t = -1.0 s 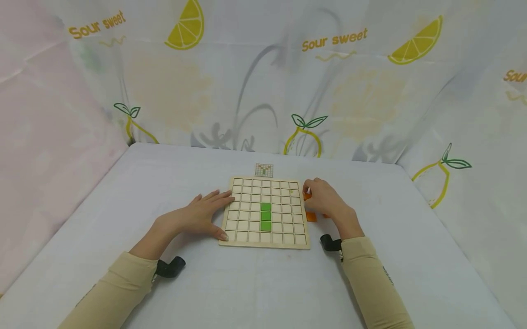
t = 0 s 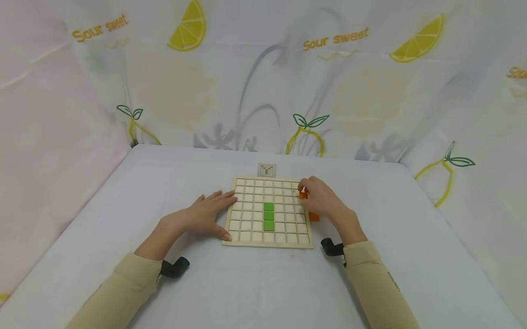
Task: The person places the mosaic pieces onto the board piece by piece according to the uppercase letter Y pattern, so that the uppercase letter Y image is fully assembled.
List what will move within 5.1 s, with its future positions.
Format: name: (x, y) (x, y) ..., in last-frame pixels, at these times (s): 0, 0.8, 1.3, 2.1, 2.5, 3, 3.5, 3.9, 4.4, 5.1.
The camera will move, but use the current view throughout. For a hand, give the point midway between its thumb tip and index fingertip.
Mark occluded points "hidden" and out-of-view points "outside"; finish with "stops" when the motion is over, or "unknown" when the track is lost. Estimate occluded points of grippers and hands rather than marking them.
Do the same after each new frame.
orange square mosaic tile: (303, 196) (288, 198) (281, 199) (267, 193) (258, 191) (254, 188) (249, 190) stops
right hand: (298, 197) (284, 200) (277, 201) (261, 196) (252, 194) (249, 191) (245, 192) (245, 191) (249, 192) (254, 194)

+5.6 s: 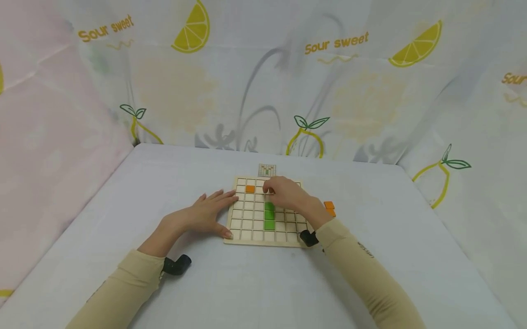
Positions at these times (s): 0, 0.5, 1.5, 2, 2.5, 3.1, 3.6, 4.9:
orange square mosaic tile: (315, 216) (315, 216) (315, 216) (315, 216) (315, 216) (315, 216) (315, 216) (306, 207)
right hand: (262, 195) (270, 197) (287, 200) (294, 204) (305, 211) (309, 219) (311, 218) (303, 210)

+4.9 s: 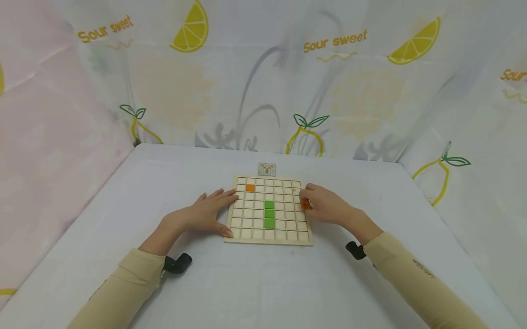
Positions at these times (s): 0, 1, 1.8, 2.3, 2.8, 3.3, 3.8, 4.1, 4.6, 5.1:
orange square mosaic tile: (306, 206) (292, 200) (280, 199) (275, 198) (273, 198) (268, 196) (261, 195) stops
right hand: (302, 208) (289, 203) (278, 202) (272, 200) (270, 200) (265, 199) (259, 199) (257, 199) stops

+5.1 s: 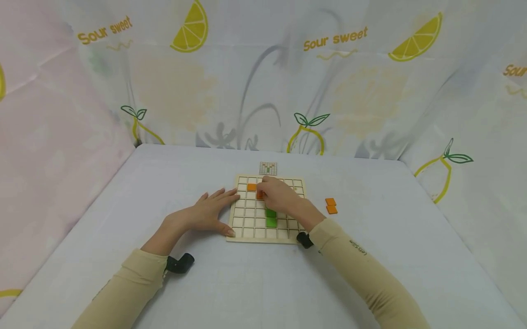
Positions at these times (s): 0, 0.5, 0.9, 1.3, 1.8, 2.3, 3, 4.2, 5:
right hand: (256, 196) (265, 198) (277, 193) (288, 193) (300, 195) (313, 196) (324, 200) stops

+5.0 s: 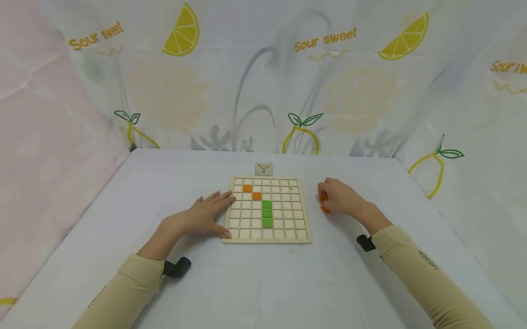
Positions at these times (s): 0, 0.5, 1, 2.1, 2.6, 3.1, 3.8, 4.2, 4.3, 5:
orange square mosaic tile: (323, 196) (316, 196) (309, 195) (292, 196) (286, 196) (281, 196) (276, 196) stops
right hand: (320, 201) (311, 200) (305, 199) (289, 199) (283, 200) (278, 200) stops

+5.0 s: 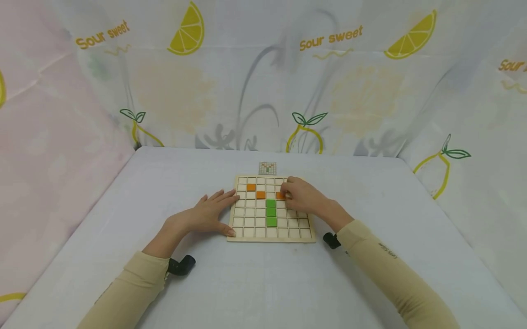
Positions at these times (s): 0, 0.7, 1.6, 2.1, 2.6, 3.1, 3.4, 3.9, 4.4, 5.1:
orange square mosaic tile: hidden hidden hidden hidden (331, 208) (331, 207) (331, 207) (331, 205) (329, 202) (317, 195)
right hand: (280, 199) (291, 202) (309, 201) (319, 205) (325, 208) (325, 208) (326, 208) (327, 208) (325, 205) (313, 199)

